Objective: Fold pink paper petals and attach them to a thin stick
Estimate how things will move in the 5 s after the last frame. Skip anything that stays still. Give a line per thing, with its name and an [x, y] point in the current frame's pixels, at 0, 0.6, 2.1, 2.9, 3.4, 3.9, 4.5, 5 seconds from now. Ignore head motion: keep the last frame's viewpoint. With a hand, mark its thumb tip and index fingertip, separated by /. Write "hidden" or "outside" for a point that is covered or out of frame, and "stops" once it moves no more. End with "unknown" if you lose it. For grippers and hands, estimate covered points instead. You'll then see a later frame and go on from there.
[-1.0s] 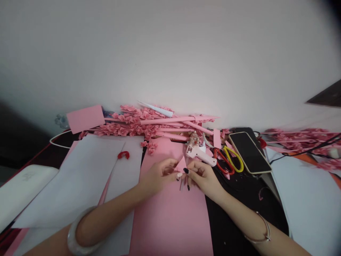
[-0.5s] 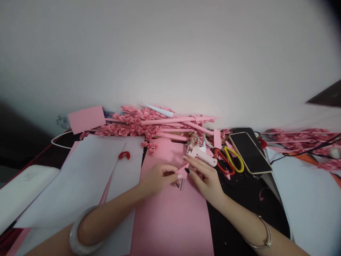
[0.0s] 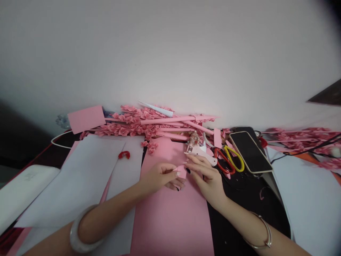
small folded pink paper piece: [181, 172] [181, 174] [180, 174] [181, 173] [182, 177] [184, 179] stops
left hand: [184, 174]/[183, 179] [184, 173]/[185, 179] [183, 175]/[184, 179] [182, 177]/[182, 181] [186, 183]/[183, 186] [185, 184]/[183, 187] [182, 185]/[178, 189] [183, 180]/[172, 184]
right hand: [192, 170]/[184, 164] [187, 170]/[186, 169] [193, 179]/[180, 175] [195, 175]/[189, 166] [184, 176]/[184, 187] [183, 179]/[183, 188] [185, 182]/[195, 191] [186, 177]/[196, 188]

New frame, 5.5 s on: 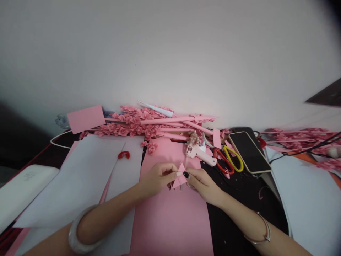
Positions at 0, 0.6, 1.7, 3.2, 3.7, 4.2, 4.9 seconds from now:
small folded pink paper piece: [180, 177] [180, 173] [176, 170] [179, 175] [179, 175] [179, 171] [179, 177]
left hand: [182, 173]/[175, 182] [178, 162]/[177, 173] [181, 173]/[182, 166] [184, 178]/[185, 170] [183, 180]/[183, 169] [182, 174]/[180, 165] [184, 181]/[183, 177]
right hand: [185, 174]/[192, 186] [187, 173]/[187, 183] [184, 179]/[182, 178] [185, 170]/[188, 175] [185, 169]/[189, 174] [185, 179]/[187, 174] [184, 172]/[189, 178]

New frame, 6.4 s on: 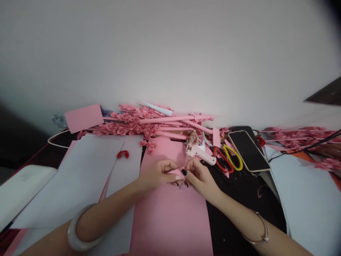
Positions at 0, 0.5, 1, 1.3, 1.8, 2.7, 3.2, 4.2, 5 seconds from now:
small folded pink paper piece: [178, 174] [178, 174] [178, 174] [179, 175] [179, 176] [179, 166] [178, 167] [180, 171] [179, 171]
left hand: [183, 178]/[181, 174] [184, 178]/[181, 175] [183, 178]/[181, 175] [184, 180]/[180, 178] [184, 180]/[182, 178] [181, 171]/[183, 172] [181, 170]/[183, 171] [182, 171]/[184, 174] [182, 174]/[185, 173]
right hand: [184, 171]/[188, 174] [183, 171]/[190, 182] [184, 171]/[187, 182] [183, 171]/[190, 183] [183, 171]/[188, 183] [182, 170]/[181, 180] [186, 171]/[188, 169] [189, 173]/[179, 167] [192, 178]/[179, 170]

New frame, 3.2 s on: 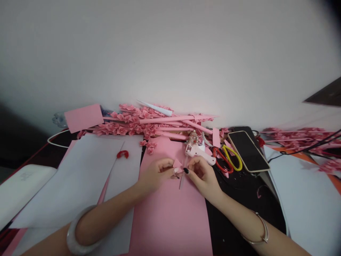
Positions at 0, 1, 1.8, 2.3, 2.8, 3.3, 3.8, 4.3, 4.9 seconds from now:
small folded pink paper piece: [178, 167] [179, 171] [178, 171] [181, 179] [182, 185] [184, 180] [184, 180] [183, 175] [181, 169]
left hand: [181, 170]/[183, 171] [182, 171]/[184, 174] [182, 174]/[185, 173] [184, 182]/[184, 170] [185, 188]/[186, 171] [183, 181]/[186, 166] [180, 179]/[186, 166] [182, 177]/[186, 171] [182, 175]/[186, 170]
right hand: [186, 171]/[188, 169] [189, 173]/[179, 167] [192, 178]/[178, 170] [185, 175]/[187, 185] [183, 177]/[188, 188] [187, 172]/[194, 183] [185, 173]/[193, 183] [186, 170]/[194, 180] [187, 169]/[184, 169]

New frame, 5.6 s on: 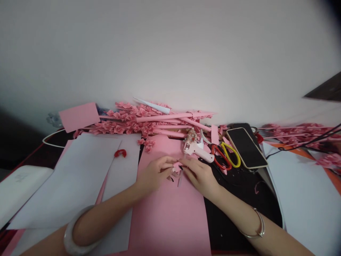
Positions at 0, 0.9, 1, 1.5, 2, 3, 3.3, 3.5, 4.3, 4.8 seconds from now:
left hand: [176, 168]/[178, 162] [178, 169]/[178, 161] [179, 169]/[178, 161] [177, 169]/[179, 161] [176, 170]/[179, 161] [181, 171]/[183, 173] [179, 166]/[181, 167] stops
right hand: [185, 168]/[178, 162] [183, 169]/[178, 166] [183, 169]/[178, 165] [185, 170]/[179, 164] [188, 167]/[179, 163] [185, 167]/[181, 167] [186, 168]/[179, 166] [189, 172]/[177, 164] [189, 175]/[176, 163] [188, 175]/[175, 165]

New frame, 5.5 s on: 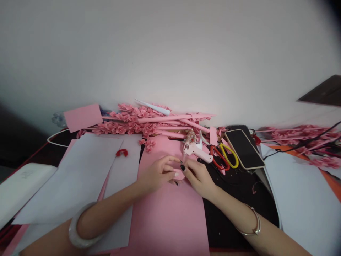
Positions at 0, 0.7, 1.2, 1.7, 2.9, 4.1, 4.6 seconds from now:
small folded pink paper piece: [179, 174] [180, 173] [180, 168] [178, 167] [177, 167] [179, 173] [179, 174]
left hand: [180, 174]/[181, 163] [180, 172]/[180, 161] [177, 168]/[179, 164] [176, 168]/[181, 161] [172, 167]/[175, 167] [179, 168]/[175, 184] [179, 169]/[175, 185]

